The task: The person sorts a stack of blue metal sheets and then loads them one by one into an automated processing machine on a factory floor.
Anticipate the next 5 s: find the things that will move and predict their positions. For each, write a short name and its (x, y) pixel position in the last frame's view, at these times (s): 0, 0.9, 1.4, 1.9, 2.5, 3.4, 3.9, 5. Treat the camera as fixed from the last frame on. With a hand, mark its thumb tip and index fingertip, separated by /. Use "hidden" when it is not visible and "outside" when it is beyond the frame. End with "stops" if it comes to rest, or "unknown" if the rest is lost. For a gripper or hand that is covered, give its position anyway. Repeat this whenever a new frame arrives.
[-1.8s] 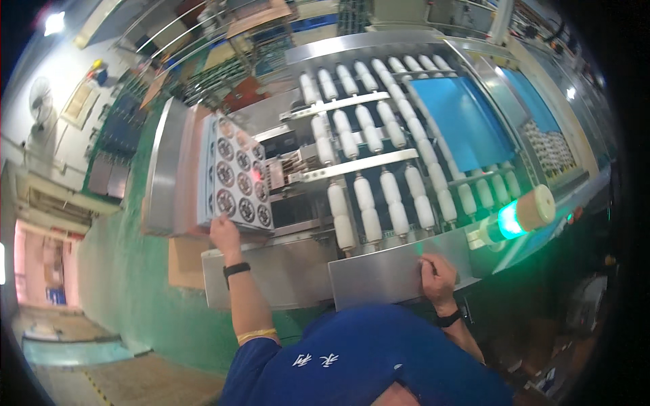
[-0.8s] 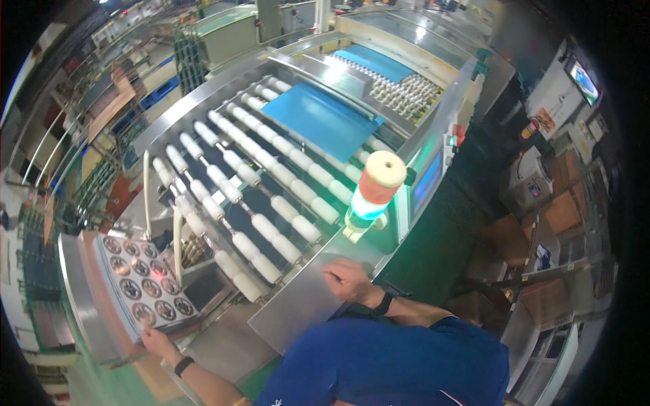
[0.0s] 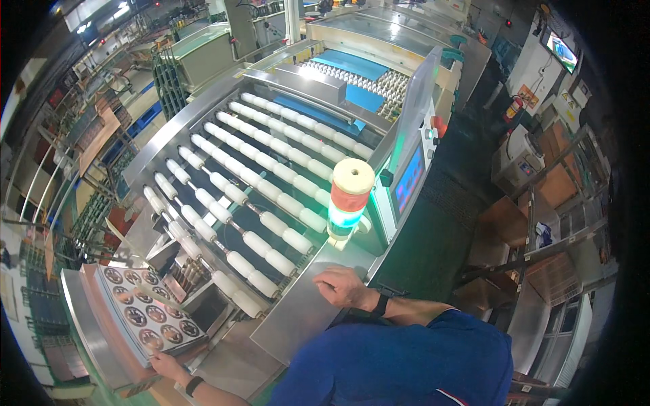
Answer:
blue-backed metal sheet with circle pattern: (150, 308) (146, 304) (147, 306) (150, 307) (149, 292) (286, 135) stops
blue-backed metal sheet with circle pattern: hidden hidden hidden hidden (130, 321) (130, 321) (130, 321) (143, 310)
left hand: (152, 349)/(156, 355) (157, 346)/(163, 352) (159, 346)/(166, 352) (162, 345)/(166, 347) (169, 329)/(169, 331) (163, 356)/(149, 355) (160, 358)/(145, 359) (158, 346)/(162, 351)

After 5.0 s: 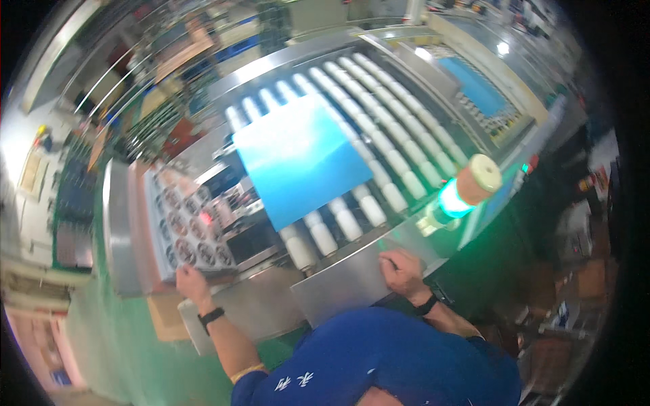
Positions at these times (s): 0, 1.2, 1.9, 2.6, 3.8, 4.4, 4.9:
left hand: (185, 264)/(186, 270) (176, 264)/(178, 270) (168, 256)/(170, 262) (173, 262)/(176, 270) (183, 272)/(183, 274) (187, 275)/(182, 274) (184, 266)/(180, 268)

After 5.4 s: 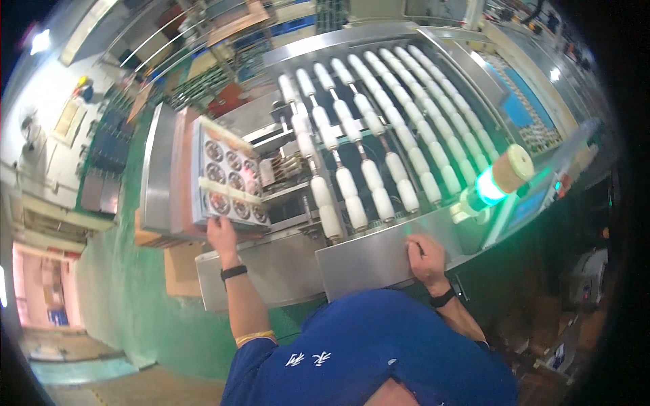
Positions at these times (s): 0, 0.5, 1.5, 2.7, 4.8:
blue-backed metal sheet with circle pattern: (231, 178) (229, 175) (277, 148) stops
left hand: (222, 218)/(219, 218) (227, 220)/(224, 217) (204, 221)/(192, 217) (247, 294)/(236, 294) (211, 231)/(200, 230)
right hand: (414, 243)/(412, 240) (413, 242)/(410, 238) (413, 246)/(411, 241) (556, 157)/(557, 156) (555, 212)/(557, 206)

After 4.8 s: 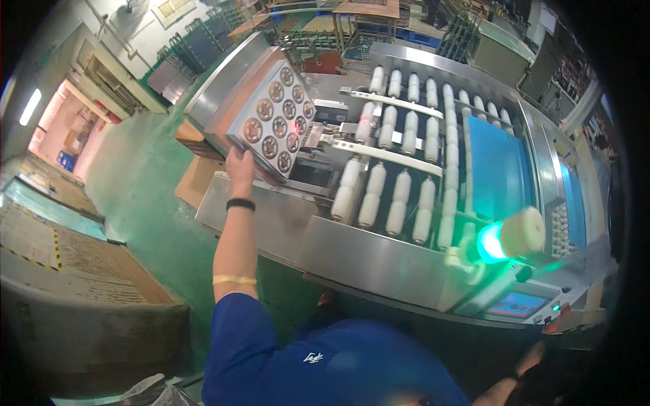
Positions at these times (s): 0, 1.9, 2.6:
stack of circle-patterned metal sheets: (276, 118) (280, 121) (239, 236)
left hand: (247, 152)/(239, 147) (258, 136)/(250, 139) (198, 286)/(192, 285)
right hand: (537, 348)/(542, 344) (378, 335)/(380, 333) (271, 257)/(264, 261)

